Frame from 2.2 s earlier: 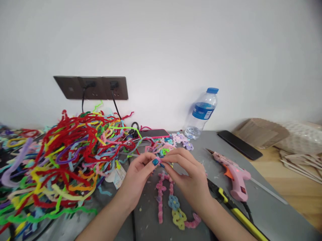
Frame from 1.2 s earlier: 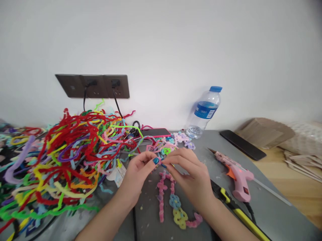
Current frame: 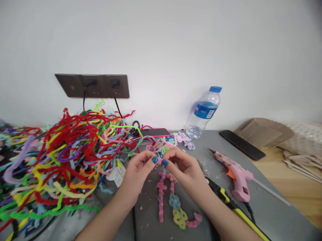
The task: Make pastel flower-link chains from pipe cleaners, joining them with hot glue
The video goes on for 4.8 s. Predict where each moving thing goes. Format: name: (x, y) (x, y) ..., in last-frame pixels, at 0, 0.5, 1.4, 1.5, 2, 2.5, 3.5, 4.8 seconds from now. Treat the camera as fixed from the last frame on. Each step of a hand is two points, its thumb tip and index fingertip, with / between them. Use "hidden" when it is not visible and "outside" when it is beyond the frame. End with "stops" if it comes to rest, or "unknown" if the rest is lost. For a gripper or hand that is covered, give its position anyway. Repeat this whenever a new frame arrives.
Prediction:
small pink pipe cleaner piece: (159, 160) (161, 160) (161, 160) (161, 160) (161, 160) (162, 163) (163, 165) (161, 162)
left hand: (159, 157)/(157, 163) (160, 157)/(157, 164) (158, 159)/(160, 164) (159, 159)/(159, 163) (158, 159)/(158, 164) (158, 164)/(161, 163) (160, 164)/(161, 167) (160, 159)/(157, 164)

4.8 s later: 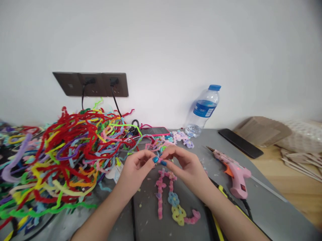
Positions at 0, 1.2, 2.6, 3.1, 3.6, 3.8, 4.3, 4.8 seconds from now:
small pink pipe cleaner piece: (159, 160) (160, 159) (161, 157) (159, 158) (160, 158) (162, 165) (162, 170) (162, 175)
left hand: (159, 157)/(156, 162) (160, 159)/(157, 162) (159, 157)/(159, 162) (157, 159)/(157, 161) (159, 160)/(158, 162) (155, 155)/(155, 158) (159, 171)/(160, 174) (156, 177)/(157, 181)
right hand: (161, 160)/(161, 160) (162, 158)/(163, 162) (162, 155)/(163, 161) (161, 158)/(161, 161) (159, 157)/(162, 161) (161, 165)/(165, 168) (160, 176)/(165, 177) (162, 170)/(166, 173)

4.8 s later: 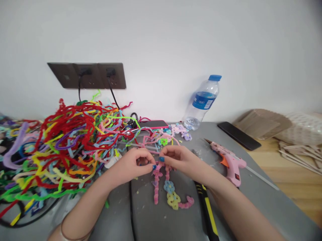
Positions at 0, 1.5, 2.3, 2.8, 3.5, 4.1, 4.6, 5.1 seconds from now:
small pink pipe cleaner piece: (158, 165) (155, 173) (178, 136) (177, 136) (174, 137) (172, 138) (170, 139) (160, 150)
left hand: (152, 166)/(154, 170) (148, 163)/(141, 174) (151, 193)/(160, 195) (151, 191)/(159, 195) (160, 200)/(159, 196) (157, 196)/(155, 195) (157, 189)/(160, 192) (158, 149)/(157, 153)
right hand: (158, 160)/(162, 162) (160, 174)/(156, 178) (175, 136)/(171, 146) (173, 138)/(173, 149) (169, 138)/(168, 148) (168, 140)/(170, 150) (165, 141)/(166, 151) (159, 151)/(157, 149)

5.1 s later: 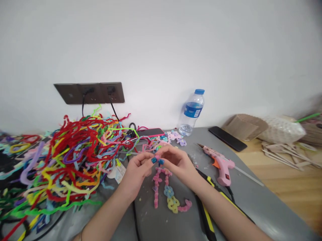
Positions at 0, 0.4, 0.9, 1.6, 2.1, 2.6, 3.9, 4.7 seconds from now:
small pink pipe cleaner piece: (158, 157) (157, 157) (156, 157) (159, 160) (159, 160) (162, 165) (161, 165) (158, 162)
left hand: (157, 157)/(156, 160) (156, 158)/(155, 162) (156, 156)/(156, 161) (160, 159)/(155, 164) (159, 161)/(156, 164) (157, 165)/(158, 166) stops
right hand: (157, 159)/(155, 157) (159, 157)/(153, 157) (156, 159)/(159, 161) (160, 159)/(161, 159) (160, 158)/(161, 161) (159, 161)/(161, 164) stops

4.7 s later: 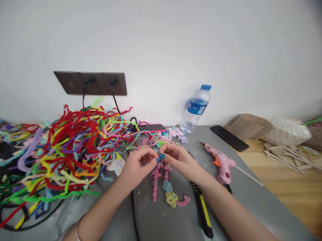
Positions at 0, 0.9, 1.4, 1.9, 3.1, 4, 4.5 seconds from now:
pink hot glue gun: (222, 159) (222, 159) (222, 158) hidden (194, 216) stops
left hand: (156, 159)/(158, 160) (153, 156)/(154, 155) (155, 157)/(154, 159) (155, 157)/(152, 157) (152, 158)/(152, 160) stops
right hand: (158, 154)/(161, 158) (170, 141)/(169, 147) (218, 163)/(231, 177) unknown

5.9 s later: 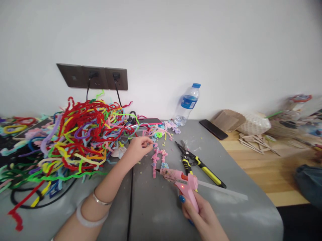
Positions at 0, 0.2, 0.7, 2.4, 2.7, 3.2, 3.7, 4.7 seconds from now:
pink hot glue gun: (184, 182) (183, 181) (183, 181) (208, 186) (223, 171) (215, 147) (217, 149) (215, 147)
small pink pipe cleaner piece: (155, 145) (155, 145) (155, 144) (155, 144) (154, 144) (154, 144) (157, 158) (160, 166)
left hand: (152, 145)/(152, 147) (152, 145)/(152, 147) (152, 145)/(152, 148) (152, 145)/(151, 147) (152, 144)/(151, 147) (153, 144)/(151, 147) (156, 158)/(154, 162) (160, 168)/(157, 170)
right hand: (183, 195)/(184, 210) (182, 194)/(182, 207) (180, 195)/(183, 209) (207, 199)/(195, 208) (219, 181)/(211, 199) (214, 144)/(213, 145) (216, 158)/(220, 165) (164, 168)/(163, 171)

